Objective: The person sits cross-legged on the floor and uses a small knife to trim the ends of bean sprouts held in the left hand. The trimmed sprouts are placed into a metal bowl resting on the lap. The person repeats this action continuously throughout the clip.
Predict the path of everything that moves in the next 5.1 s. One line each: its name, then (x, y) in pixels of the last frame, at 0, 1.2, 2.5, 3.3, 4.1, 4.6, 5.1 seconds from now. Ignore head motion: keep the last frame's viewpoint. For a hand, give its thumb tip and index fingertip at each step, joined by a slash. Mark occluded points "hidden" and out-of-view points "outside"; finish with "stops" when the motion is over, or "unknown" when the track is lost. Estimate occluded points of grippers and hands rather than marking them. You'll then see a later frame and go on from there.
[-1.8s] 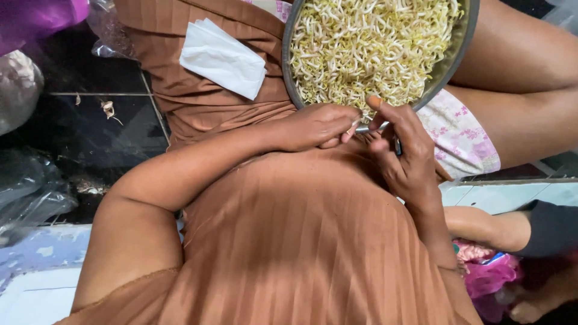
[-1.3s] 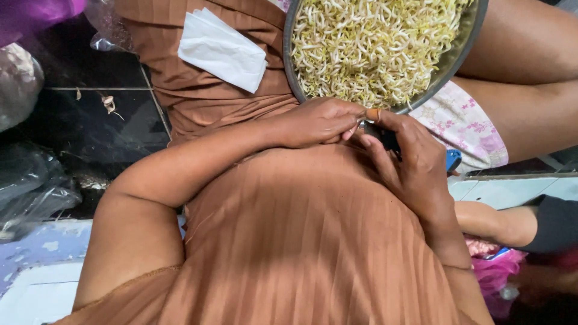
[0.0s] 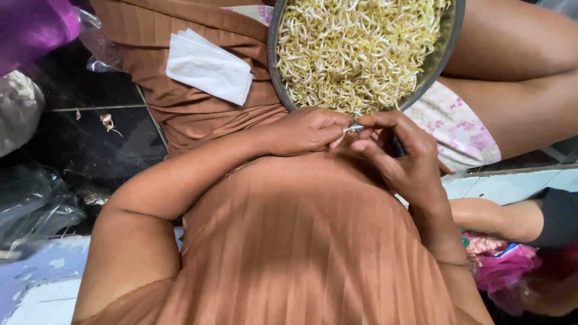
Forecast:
small blue-handled knife: (396, 146) (445, 117) (417, 80) (395, 117) (393, 125) (420, 98) (372, 103)
white bean sprout: (353, 129) (399, 101) hidden hidden hidden hidden hidden
left hand: (344, 132)/(344, 145) (344, 127)/(339, 144) (336, 140)/(332, 153) (330, 132)/(333, 145) (331, 134)/(332, 145) (333, 134)/(335, 147) (333, 138)/(335, 148)
right hand: (354, 137)/(366, 122) (404, 101)/(411, 93) (377, 95)/(406, 50) (346, 105)/(359, 56) (345, 112)/(367, 60) (394, 90)/(410, 47) (358, 103)/(357, 81)

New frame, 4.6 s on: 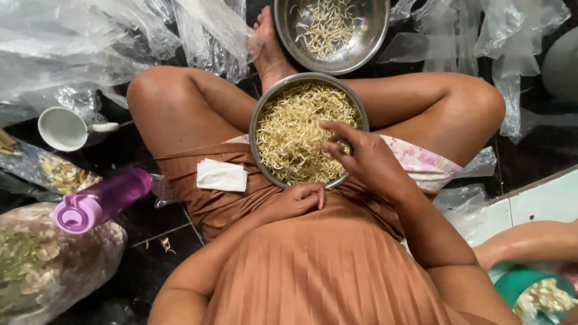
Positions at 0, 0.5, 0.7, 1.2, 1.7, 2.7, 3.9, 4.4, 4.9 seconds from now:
small blue-handled knife: (345, 146) (327, 162) (353, 155) (358, 143) (353, 155) (358, 155) (332, 189) (334, 189) (330, 178)
white bean sprout: hidden hidden hidden hidden hidden (326, 156) (312, 183) stops
left hand: (319, 194)/(324, 203) (322, 198)/(326, 205) (322, 199)/(325, 206) (323, 198)/(327, 207) (322, 195)/(325, 202) (315, 190)/(316, 199) (313, 179)/(314, 196) stops
right hand: (326, 148)/(322, 123) (318, 165)/(311, 153) (334, 155)/(330, 136) (328, 139)/(321, 119) (322, 157)/(318, 143) (329, 159)/(329, 155) (320, 201)/(312, 179) (320, 196)/(313, 180) (328, 180)/(321, 164)

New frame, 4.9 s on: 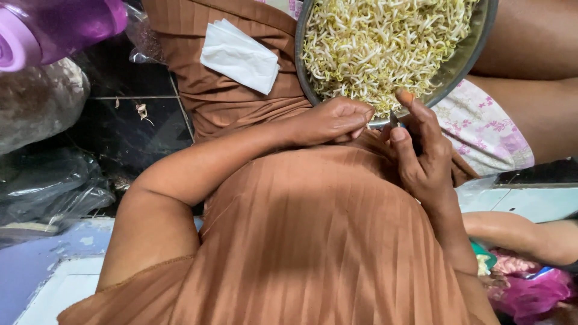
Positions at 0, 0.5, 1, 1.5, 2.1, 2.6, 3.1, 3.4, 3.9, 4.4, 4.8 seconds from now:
small blue-handled knife: (401, 129) (402, 136) (411, 145) (407, 128) (395, 141) (397, 139) (396, 137) (413, 122) (412, 132) (422, 80) (448, 97)
left hand: (373, 116)/(361, 137) (365, 122)/(367, 137) (363, 121)/(372, 136) (365, 125)/(363, 140) (368, 115)/(365, 137) (367, 117)/(365, 139) (369, 119)/(365, 141) (369, 121)/(364, 142) (369, 118)/(368, 141) (364, 123)/(356, 142) (367, 122)/(362, 140)
right hand: (396, 131)/(398, 104) (361, 130)/(369, 122) (380, 132)/(373, 123) (376, 130)/(380, 114) (377, 145)/(388, 109) (376, 136)/(386, 114) (381, 133)/(388, 118) (418, 110)/(415, 85) (370, 123)/(383, 121) (398, 49)/(391, 42) (400, 81)/(402, 74)

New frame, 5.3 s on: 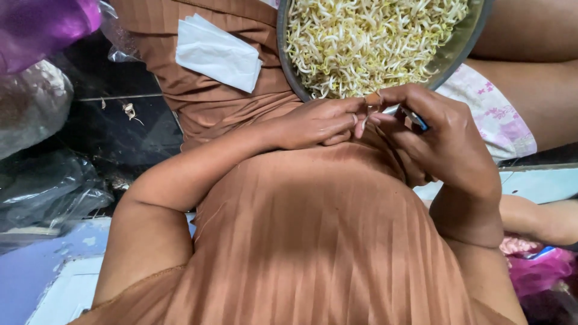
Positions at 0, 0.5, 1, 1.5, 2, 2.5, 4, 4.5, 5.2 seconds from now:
small blue-handled knife: (416, 120) (420, 119) (403, 123) (397, 125) (408, 134) (453, 149) (395, 119) (393, 122) (419, 116)
left hand: (360, 118)/(367, 127) (362, 114)/(351, 133) (361, 115)/(352, 130) (359, 121)/(358, 132) (357, 118)/(358, 133) (353, 111)/(356, 129) stops
right hand: (378, 122)/(378, 101) (385, 120)/(381, 83) (388, 123)/(376, 106) (386, 123)/(375, 106) (373, 128)/(378, 95) (389, 146)/(387, 133) (382, 115)/(380, 89) (377, 115)/(374, 93) (399, 104)/(394, 69)

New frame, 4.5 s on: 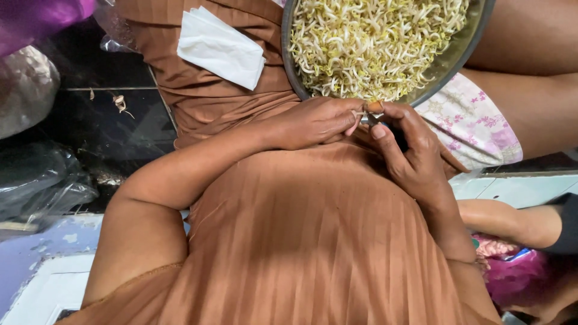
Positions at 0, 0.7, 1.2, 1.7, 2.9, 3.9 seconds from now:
small blue-handled knife: (389, 131) (414, 126) (558, 34) (403, 31) (424, 106) (452, 124)
left hand: (359, 116)/(356, 131) (359, 114)/(357, 134) (357, 116)/(352, 138) (356, 115)/(345, 136) (355, 114)/(360, 129) (354, 124)/(359, 135)
right hand: (374, 123)/(372, 102) (396, 114)/(392, 80) (513, 5)/outside (377, 10)/outside (395, 98)/(397, 86) (413, 106)/(424, 91)

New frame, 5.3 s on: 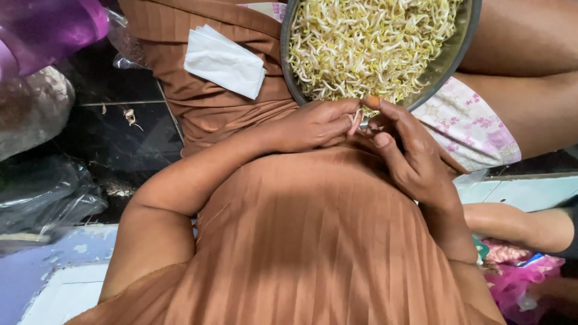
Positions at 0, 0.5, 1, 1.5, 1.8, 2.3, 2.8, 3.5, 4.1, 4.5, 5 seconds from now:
small blue-handled knife: (384, 132) (394, 132) (394, 125) (409, 135) (464, 106) (430, 14) (456, 94) (445, 98) (421, 63) (459, 105) (440, 127)
white bean sprout: (355, 118) (369, 126) (368, 122) (366, 123) hidden hidden hidden hidden hidden hidden hidden
white bean sprout: hidden hidden hidden hidden hidden hidden hidden hidden hidden (395, 85) (393, 104)
left hand: (359, 119)/(358, 130) (376, 131)/(373, 139) (366, 131)/(375, 135) (366, 125)/(370, 137) (361, 126)/(353, 141) (350, 130)/(350, 142) (356, 131)/(351, 142) (355, 133)/(352, 142) (354, 134)/(351, 141) (355, 135)/(352, 144) (355, 138)/(354, 146)
right hand: (379, 135)/(373, 96) (374, 127)/(375, 106) (385, 120)/(390, 104) (366, 130)/(372, 115) (430, 89)/(432, 86) (406, 11)/outside (409, 90)/(414, 65) (404, 87)/(405, 70) (385, 57)/(383, 45) (410, 92)/(419, 72) (408, 106)/(406, 89)

